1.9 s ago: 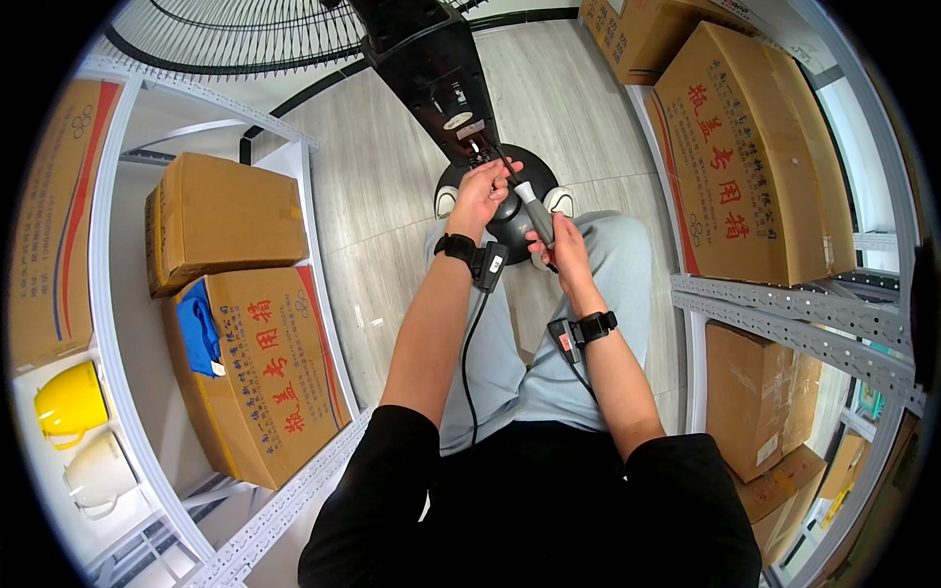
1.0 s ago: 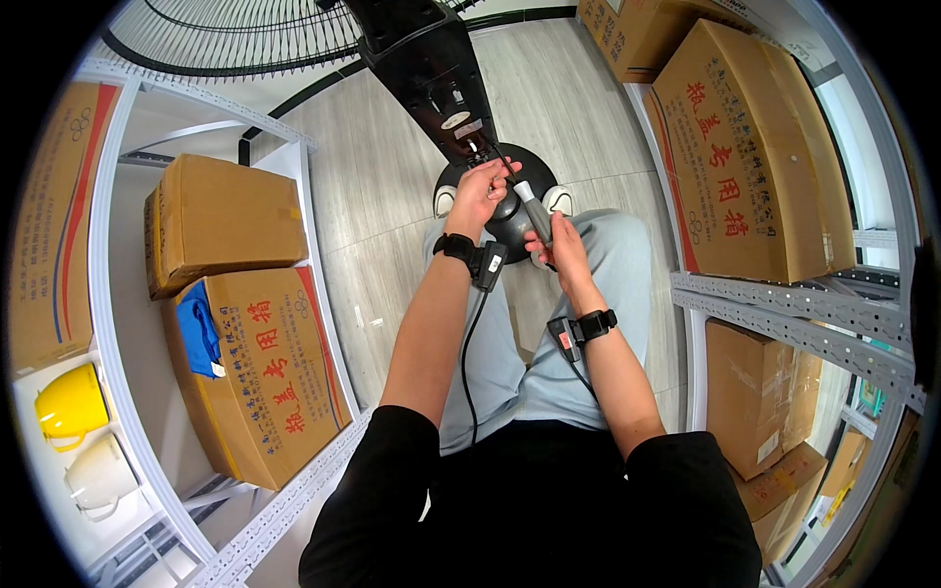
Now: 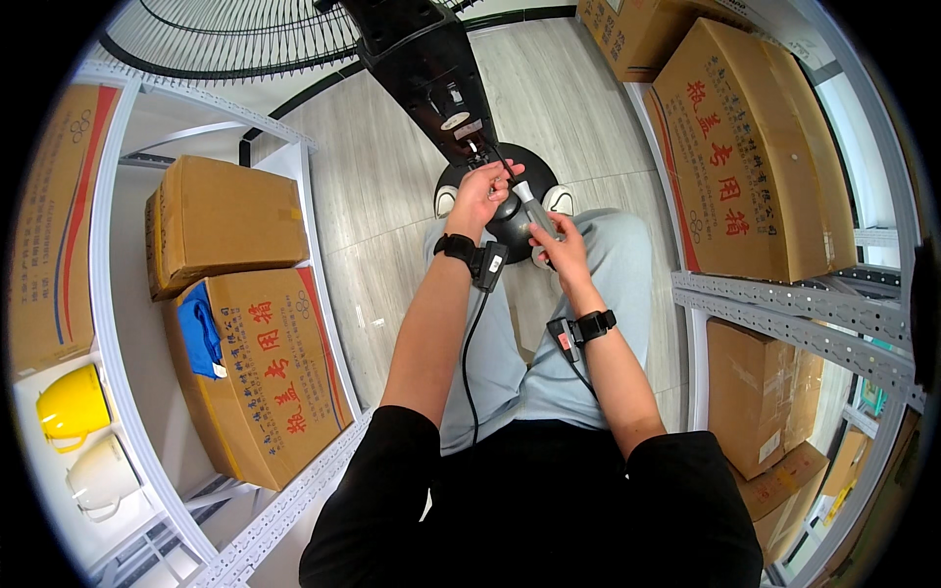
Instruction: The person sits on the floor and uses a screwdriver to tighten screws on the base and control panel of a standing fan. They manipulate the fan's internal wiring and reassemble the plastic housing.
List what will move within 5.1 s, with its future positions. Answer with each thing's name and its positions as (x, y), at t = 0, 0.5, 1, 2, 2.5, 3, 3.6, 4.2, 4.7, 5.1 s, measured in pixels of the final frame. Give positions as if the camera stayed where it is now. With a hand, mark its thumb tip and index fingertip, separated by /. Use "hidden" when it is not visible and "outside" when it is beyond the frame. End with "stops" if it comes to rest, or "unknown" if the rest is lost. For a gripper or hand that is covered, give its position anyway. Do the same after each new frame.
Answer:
gray and white screwdriver: (528, 200) (524, 200) (526, 201) (527, 200) (526, 199) (527, 199) (527, 200) (525, 201) (533, 222) (524, 235)
left hand: (498, 165)/(507, 162) (499, 168)/(506, 161) (499, 166)/(509, 161) (499, 165)/(507, 161) (499, 167)/(507, 161) (499, 167)/(507, 161) (500, 170)/(507, 161) (495, 168)/(504, 165) (471, 159)/(481, 170) (470, 174)/(476, 169)
right hand: (544, 215)/(541, 215) (541, 217)/(540, 217) (542, 217)/(538, 217) (543, 213)/(536, 218) (551, 211)/(535, 220) (549, 213)/(539, 214) (540, 216)/(539, 216) (532, 211)/(526, 212) (543, 236)/(536, 232) (532, 250)/(532, 242)

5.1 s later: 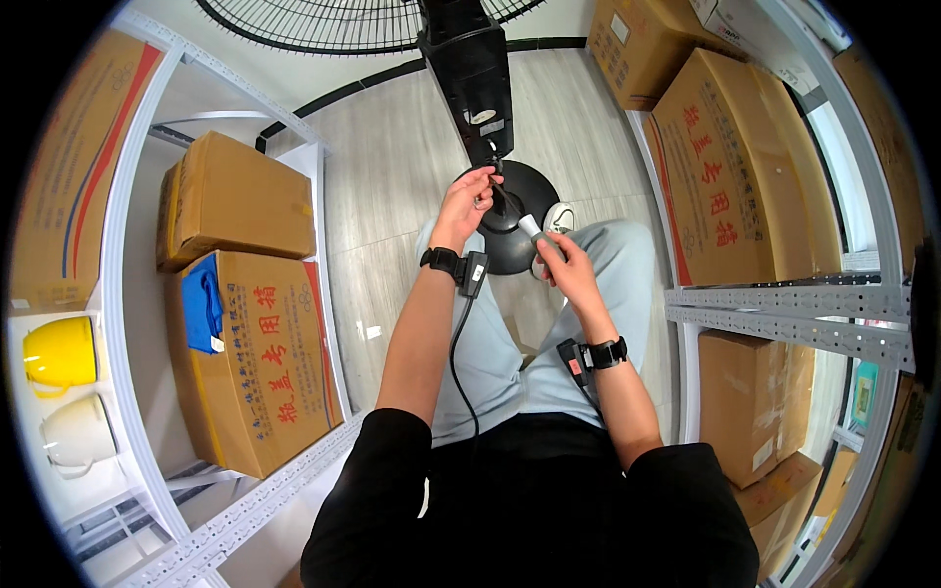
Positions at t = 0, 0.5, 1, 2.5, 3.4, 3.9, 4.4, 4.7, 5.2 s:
gray and white screwdriver: (532, 229) (529, 228) (545, 229) (514, 195) (515, 193) (516, 192) (514, 191) (521, 188) (519, 185)
left hand: (485, 175)/(491, 171) (478, 172)/(484, 170) (492, 176)/(497, 177) (475, 149)/(486, 142) (486, 152)/(499, 151) (493, 161)/(503, 166) (492, 181)/(487, 168) (490, 191)/(490, 180) (459, 170)/(471, 173)
right hand: (540, 242)/(539, 238) (537, 243)/(536, 238) (553, 244)/(561, 230) (512, 214)/(525, 207) (524, 210)/(527, 207) (529, 211)/(525, 211) (532, 208)/(526, 210) stops

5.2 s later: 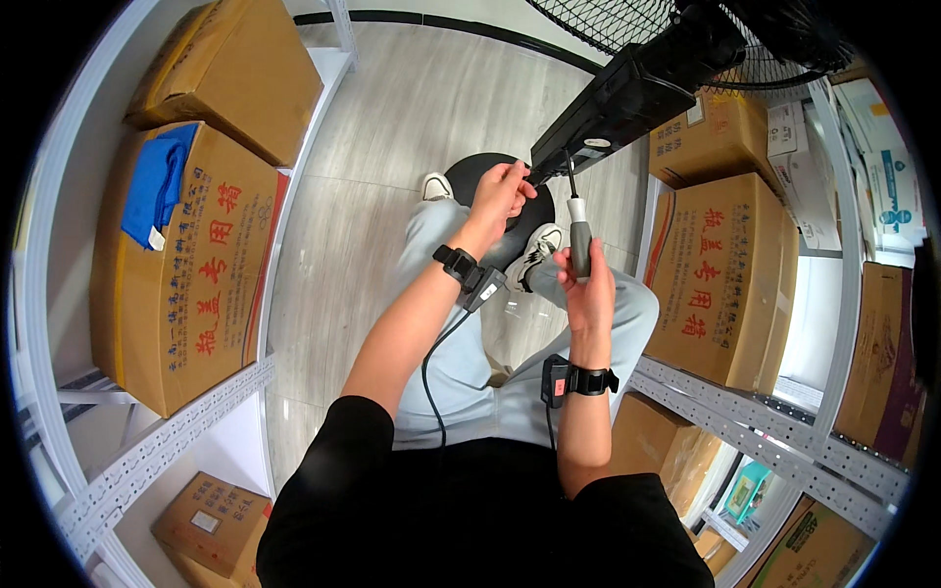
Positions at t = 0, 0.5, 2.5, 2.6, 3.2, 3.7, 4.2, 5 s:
gray and white screwdriver: (578, 216) (574, 217) (576, 230) (575, 233) (570, 250) (578, 256) (585, 260) (616, 239)
left hand: (521, 166)/(528, 174) (531, 180)/(529, 176) (533, 171)/(538, 169) (532, 169)/(538, 168) (536, 169)/(545, 174) (542, 177)/(550, 184) (549, 182)/(554, 188) (542, 186)/(551, 184)
right hand: (588, 243)/(577, 241) (583, 246)/(573, 243) (569, 258)/(576, 249) (568, 262)/(577, 254) (567, 282)/(580, 269) (580, 286)/(596, 270) (588, 291)/(602, 274) (613, 268)/(621, 264)

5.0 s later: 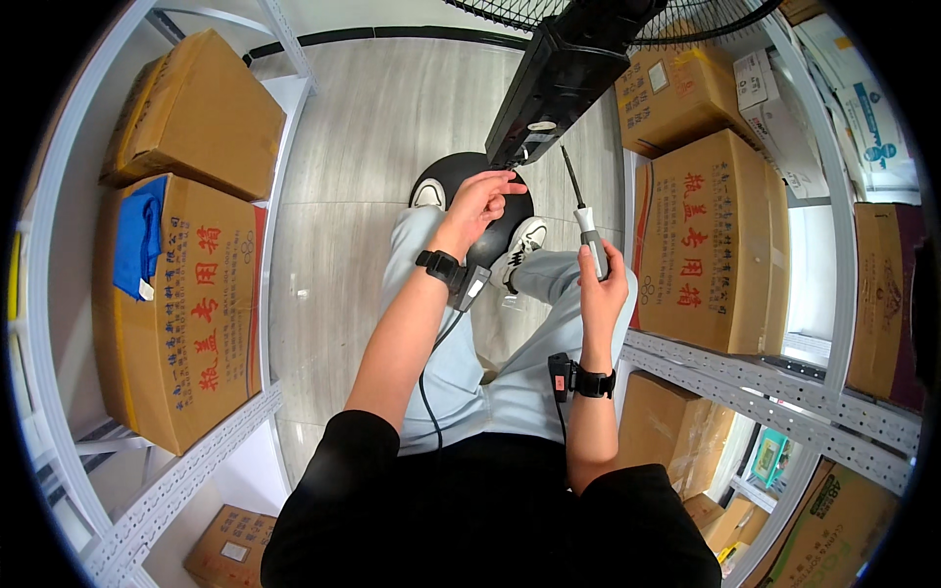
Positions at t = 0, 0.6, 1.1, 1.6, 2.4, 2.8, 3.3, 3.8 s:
gray and white screwdriver: (585, 220) (580, 202) (575, 200) stops
left hand: (503, 179)/(513, 176) (489, 185)/(494, 176) (492, 182)/(497, 175) (493, 181)/(498, 175) (493, 181)/(499, 175) (493, 180)/(498, 175) (484, 186)/(486, 176) (474, 175)/(475, 165)
right hand: (586, 250)/(596, 244) (581, 227)/(591, 224) (581, 223)/(585, 220) (582, 218)/(579, 222) (577, 219)/(572, 221) (581, 218)/(573, 221) stops

